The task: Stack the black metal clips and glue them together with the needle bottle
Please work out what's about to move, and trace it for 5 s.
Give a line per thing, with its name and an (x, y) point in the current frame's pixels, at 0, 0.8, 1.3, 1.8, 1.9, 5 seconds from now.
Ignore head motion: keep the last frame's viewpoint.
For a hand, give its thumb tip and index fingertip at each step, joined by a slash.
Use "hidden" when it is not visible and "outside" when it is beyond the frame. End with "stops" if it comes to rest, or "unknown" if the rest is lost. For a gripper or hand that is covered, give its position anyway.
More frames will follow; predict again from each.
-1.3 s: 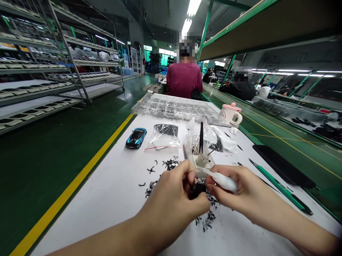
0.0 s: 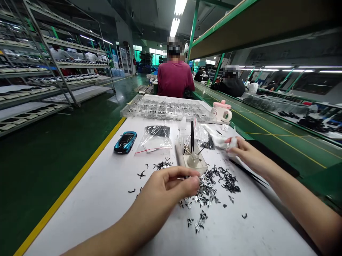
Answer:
black and silver clip assembly: (189, 180) (166, 153) (165, 148) (182, 164) (186, 166) (208, 199)
white needle-tip glue bottle: (232, 145) (224, 152) stops
left hand: (204, 177)/(201, 177) (168, 151)/(165, 144) (169, 153)/(169, 141) (190, 166)/(185, 156) (193, 168)/(187, 159) (201, 210)/(198, 203)
right hand: (224, 144)/(225, 144) (163, 202)/(148, 206) (157, 199)/(149, 205) (190, 194)/(190, 202) (192, 192)/(194, 194) (211, 202)/(218, 199)

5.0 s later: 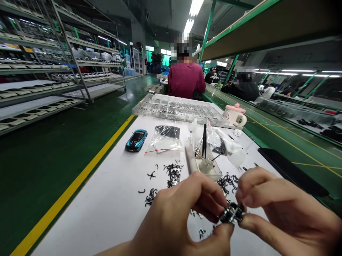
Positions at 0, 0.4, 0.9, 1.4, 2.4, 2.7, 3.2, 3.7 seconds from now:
black and silver clip assembly: (232, 213) (234, 216) (258, 240) (229, 207) (230, 210) (230, 211) (219, 198) (227, 208)
left hand: (222, 224)/(222, 217) (254, 211)/(231, 177) (247, 241)/(257, 210) (229, 215)/(233, 207) (273, 243)/(244, 220) (235, 228)/(222, 240) (205, 202)/(200, 216) (201, 209)/(209, 241)
right hand: (235, 217)/(246, 215) (233, 215)/(244, 223) (253, 239)/(242, 213) (235, 188)/(232, 193) (234, 216)/(229, 205) (229, 212)/(227, 200) (261, 145)/(288, 135) unknown

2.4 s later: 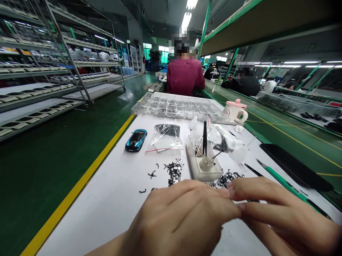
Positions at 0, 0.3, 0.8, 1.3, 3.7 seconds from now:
black and silver clip assembly: (230, 210) (231, 211) (220, 198) (228, 208) (232, 228)
left hand: (275, 246)/(245, 220) (236, 229)/(223, 241) (205, 202)/(200, 216) (201, 209)/(210, 243) (235, 231)/(196, 213)
right hand: (235, 215)/(230, 205) (229, 211)/(228, 199) (263, 141)/(290, 130) unknown

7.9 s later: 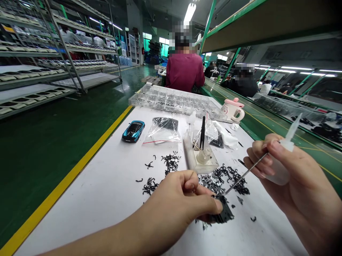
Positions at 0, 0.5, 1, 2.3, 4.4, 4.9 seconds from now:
black and silver clip assembly: (222, 209) (222, 208) (221, 194) (229, 201) (219, 195) (220, 196)
white needle-tip glue bottle: (280, 163) (283, 156) hidden hidden (296, 219) (297, 219)
thin metal rod: (246, 174) (244, 157) hidden (214, 149) stops
left hand: (224, 208)/(188, 191) (225, 208)/(188, 195) (207, 199)/(197, 223) (209, 205)/(215, 231) (206, 205)/(234, 181) (214, 202)/(239, 177)
right hand: (263, 141)/(271, 160) (261, 140)/(260, 145) unknown

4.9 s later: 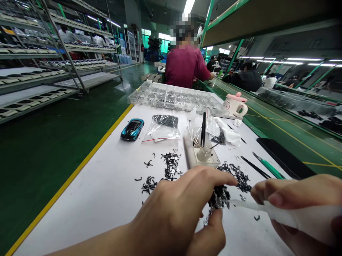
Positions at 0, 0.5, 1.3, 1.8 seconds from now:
black and silver clip assembly: (219, 197) (219, 197) (219, 197) (210, 180)
white needle-tip glue bottle: (305, 220) (305, 222) (304, 222) (279, 130)
left hand: (214, 203)/(240, 177) (206, 206)/(232, 184) (206, 208)/(232, 186) (202, 191)/(223, 172)
right hand: (294, 230)/(274, 209) (283, 231)/(262, 207) (287, 230)/(273, 208) (259, 133)/(254, 117)

